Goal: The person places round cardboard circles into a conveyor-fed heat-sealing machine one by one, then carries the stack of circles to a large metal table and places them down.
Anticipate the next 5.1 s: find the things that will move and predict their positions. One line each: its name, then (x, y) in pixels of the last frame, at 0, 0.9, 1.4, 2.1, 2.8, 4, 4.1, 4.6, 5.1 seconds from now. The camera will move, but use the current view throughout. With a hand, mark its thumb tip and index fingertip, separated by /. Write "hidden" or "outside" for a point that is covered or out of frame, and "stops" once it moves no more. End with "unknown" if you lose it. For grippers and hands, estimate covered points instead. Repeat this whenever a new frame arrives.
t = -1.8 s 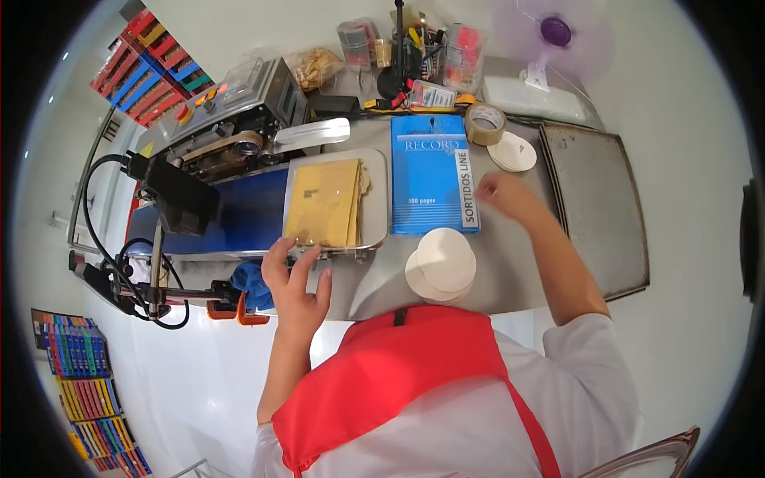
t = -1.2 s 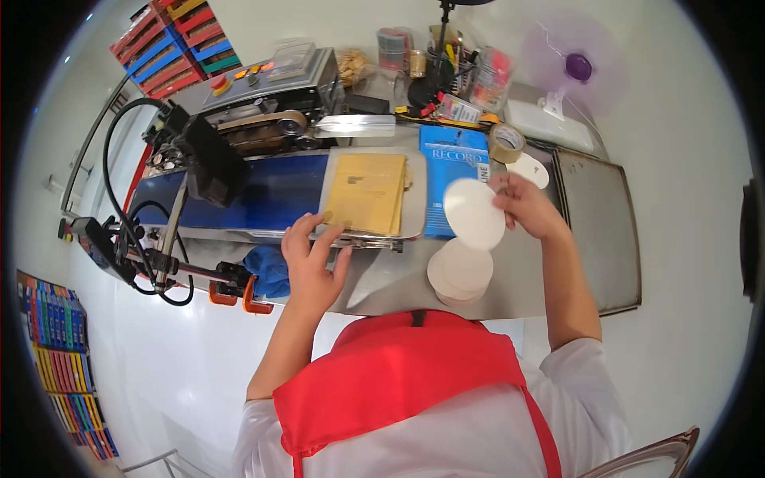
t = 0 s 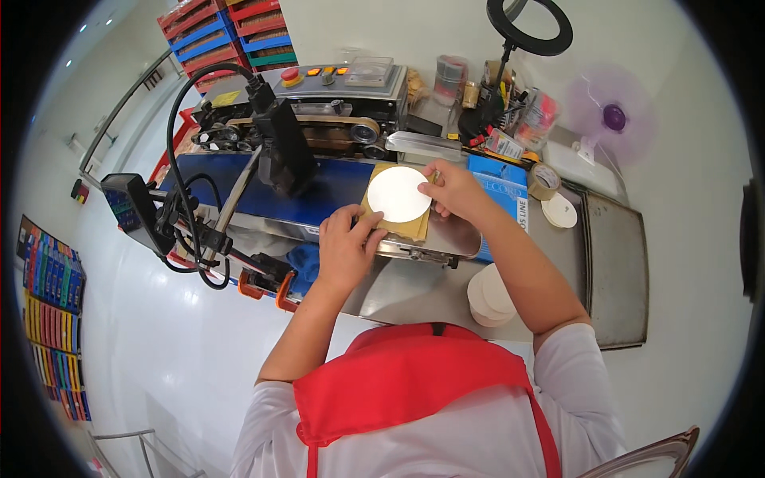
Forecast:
yellow padded envelope: (398, 206) (352, 196) (334, 194) (310, 191) (295, 176) (461, 176) (444, 203) (439, 208) (430, 211)
white cardboard circle: (399, 194) (351, 186) (330, 181) (301, 179) (282, 175) (450, 134) (435, 166) (570, 200) (559, 210)
left hand: (380, 234)/(378, 215) (339, 226)/(332, 207) (324, 226)/(312, 203) (308, 221)/(290, 203) (303, 219)/(284, 204) (384, 270)/(381, 248) (406, 269)/(409, 243) (428, 263)/(428, 230) (407, 261)/(407, 232)
right hand: (419, 188)/(425, 180) (374, 177)/(379, 169) (355, 167)/(357, 163) (333, 164)/(332, 160) (257, 133)/(254, 130) (474, 138)/(469, 108) (457, 171)/(452, 139) (581, 204)/(583, 199) (512, 256)/(516, 242)

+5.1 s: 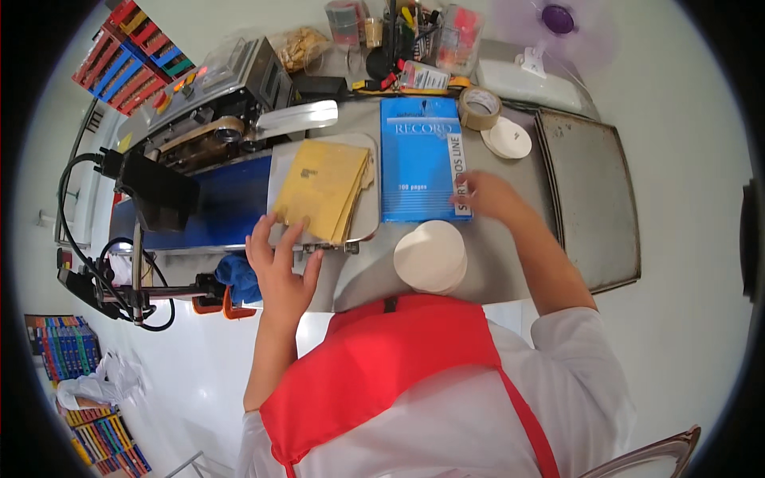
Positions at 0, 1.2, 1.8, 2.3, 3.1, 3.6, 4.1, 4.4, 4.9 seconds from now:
yellow padded envelope: (323, 189) (324, 188) (311, 194) (298, 192) (256, 196) (237, 198) (223, 203) (217, 204) (200, 210)
white cardboard circle: (430, 253) (338, 164) (304, 183) (284, 187) (243, 192) (224, 195) (210, 198) (202, 200) (186, 205)
left hand: (313, 252)/(297, 224) (317, 235)/(300, 201) (304, 235)/(291, 211) (291, 233)/(274, 210) (253, 234)/(235, 215) (237, 238)/(217, 218) (226, 239)/(206, 221) (222, 237)/(202, 222) (210, 228)/(194, 221)
right hand: (455, 205)/(460, 186) (359, 146)/(361, 137) (328, 160)/(334, 144) (315, 191)/(311, 145) (270, 188)/(267, 150) (260, 181)/(248, 157) (244, 179)/(230, 154) (236, 177)/(221, 151) (168, 100)/(165, 92)

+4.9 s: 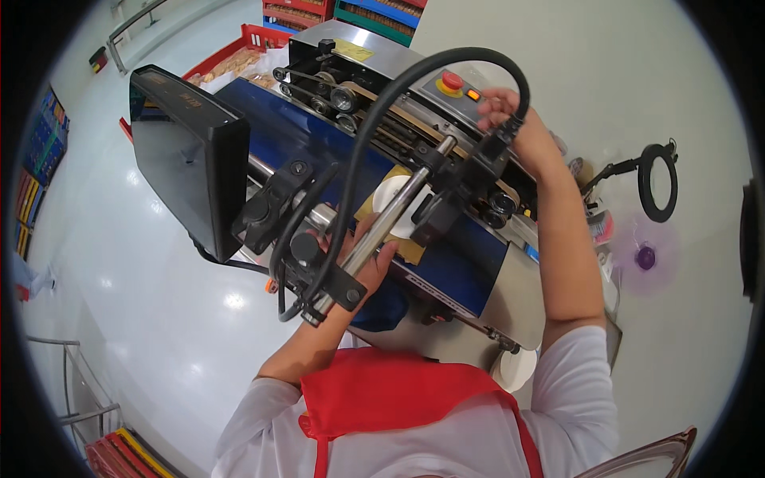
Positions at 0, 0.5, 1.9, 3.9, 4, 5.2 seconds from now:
yellow padded envelope: (397, 217) (386, 195) (517, 297) (496, 275) (494, 273) (447, 240)
white cardboard circle: (402, 206) (383, 186) (571, 308) stops
white cardboard circle: (515, 367) (515, 367) (515, 367) (506, 273) (504, 271) (462, 238)
left hand: (397, 244)/(372, 215) (376, 228)/(355, 204) (488, 333)/(508, 314) (473, 298)/(481, 282) (470, 297)/(479, 281) (417, 274)/(424, 245)
right hand: (490, 115)/(480, 95) (390, 168)/(367, 149) (571, 313)/(574, 312) (516, 264)/(520, 252) (514, 262)/(518, 251) (469, 229)/(476, 219)

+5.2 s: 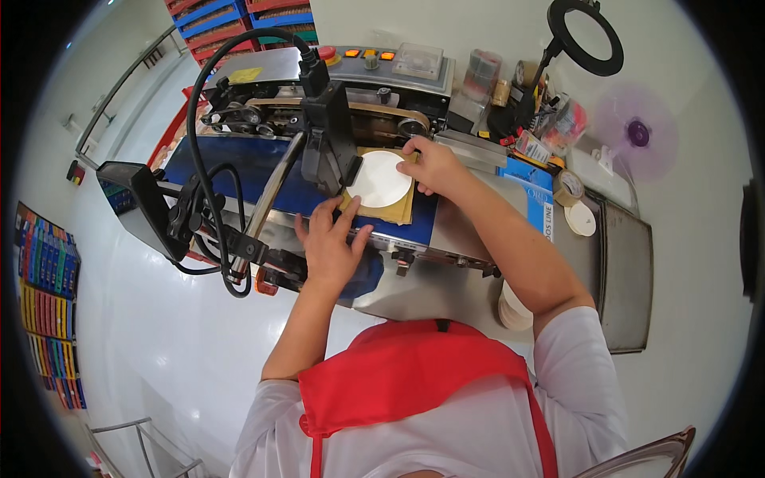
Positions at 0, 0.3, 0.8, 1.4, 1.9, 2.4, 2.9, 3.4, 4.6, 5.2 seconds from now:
yellow padded envelope: (380, 188) (368, 187) (346, 183) (319, 175) (297, 125) (495, 235) (487, 218) (485, 216) (478, 217) (460, 213)
white cardboard circle: (379, 178) (366, 176) (341, 173) (312, 165) (273, 115) (485, 202) (579, 218) stops
white cardboard circle: (518, 299) (518, 299) (518, 299) (518, 299) (518, 299) (518, 299) (518, 299) (519, 290) (485, 211) (455, 203)
left hand: (364, 230)/(356, 200) (351, 225)/(341, 198) (338, 212)/(323, 196) (320, 205)/(301, 190) (314, 215)/(283, 202) (453, 271)/(465, 254) (468, 263)/(480, 246) (469, 262)/(481, 244) (461, 256)/(472, 230) (439, 250)/(445, 226)
right hand: (398, 168)/(406, 158) (385, 164)/(394, 155) (373, 154)/(373, 150) (296, 113)/(289, 109) (283, 99)/(267, 91) (499, 192)/(489, 175) (593, 222)/(599, 218) (517, 290)/(514, 264) (493, 199)/(500, 192) (465, 185)/(485, 182)

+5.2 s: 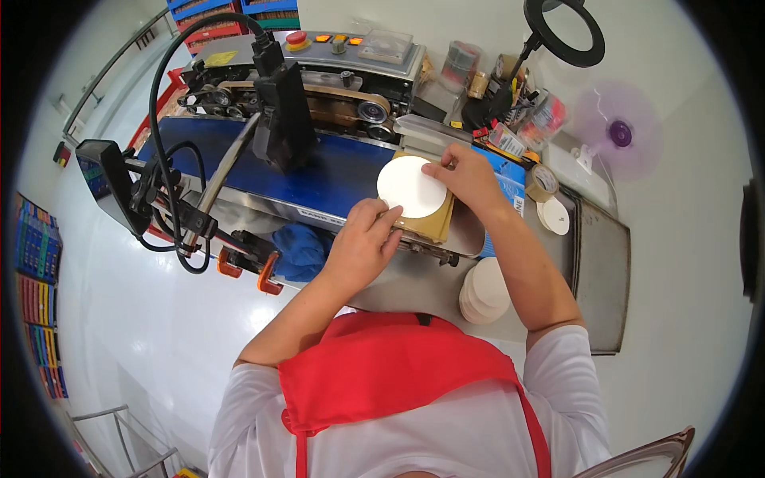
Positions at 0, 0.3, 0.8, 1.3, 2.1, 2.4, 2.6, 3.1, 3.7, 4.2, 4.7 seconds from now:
yellow padded envelope: (418, 198) (405, 194) (368, 184) (345, 176) (305, 169) (284, 168) (277, 170) (261, 153) outside (467, 186) (466, 192)
white cardboard circle: (411, 186) (395, 181) (362, 170) (339, 163) (301, 155) (274, 153) (272, 154) (258, 147) outside (473, 158) (562, 176)
left hand: (395, 234)/(400, 210) (376, 230)/(383, 207) (339, 212)/(346, 191) (320, 214)/(325, 191) (305, 209)/(291, 181) (300, 206)/(284, 180) (300, 204)/(280, 178) (285, 198)/(259, 176) (277, 274)/(289, 244) outside/(589, 427) (567, 351)/(609, 243)
right hand: (426, 170)/(448, 169) (410, 166)/(433, 164) (381, 156)/(406, 157) (357, 148)/(383, 146) (342, 139)/(349, 137) (358, 102)/(353, 102) (307, 50)/(306, 51) (263, 130)/(250, 129) outside (492, 159)/(493, 151) (569, 189)/(566, 187)

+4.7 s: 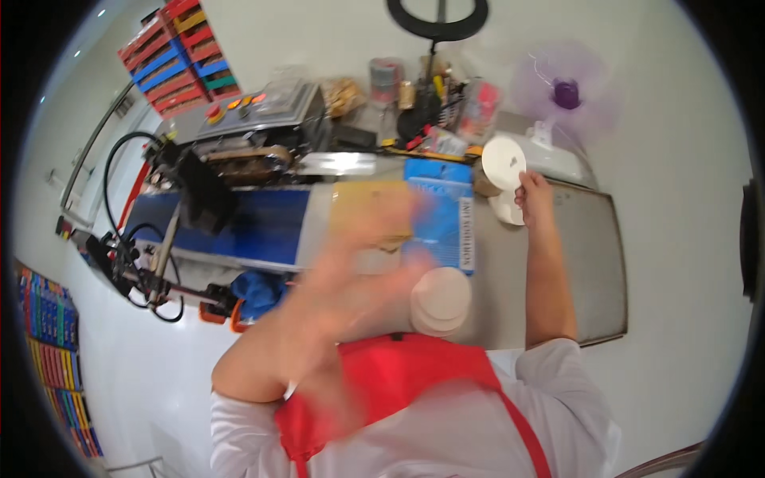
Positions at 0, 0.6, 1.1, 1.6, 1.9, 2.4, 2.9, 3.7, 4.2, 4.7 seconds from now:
yellow padded envelope: (371, 213) (371, 213) (371, 213) (364, 219) (340, 223) (345, 222) (345, 228) (316, 220) (283, 219) (266, 221)
white cardboard circle: (503, 163) (512, 205) stops
white cardboard circle: (443, 294) (443, 294) (447, 289) (418, 214) (359, 218) (340, 225) (338, 225) (299, 214) (266, 214) (246, 214)
left hand: (403, 383)/(423, 247) (412, 339)/(426, 317) (409, 339)/(424, 318) (366, 259)/(370, 233) (349, 272)/(344, 250) (340, 248)/(318, 203) (328, 250)/(320, 209) (304, 252)/(297, 232) (279, 254)/(271, 234) (272, 265)/(256, 238)
right hand: (515, 174)/(513, 173) (503, 225)/(518, 212) (456, 281)/(463, 275) (443, 202)/(441, 189) (381, 199)/(384, 186) (378, 208)/(377, 190) (365, 203)/(365, 191) (331, 193)/(341, 188) (298, 193)/(308, 187) (281, 192)/(287, 186)

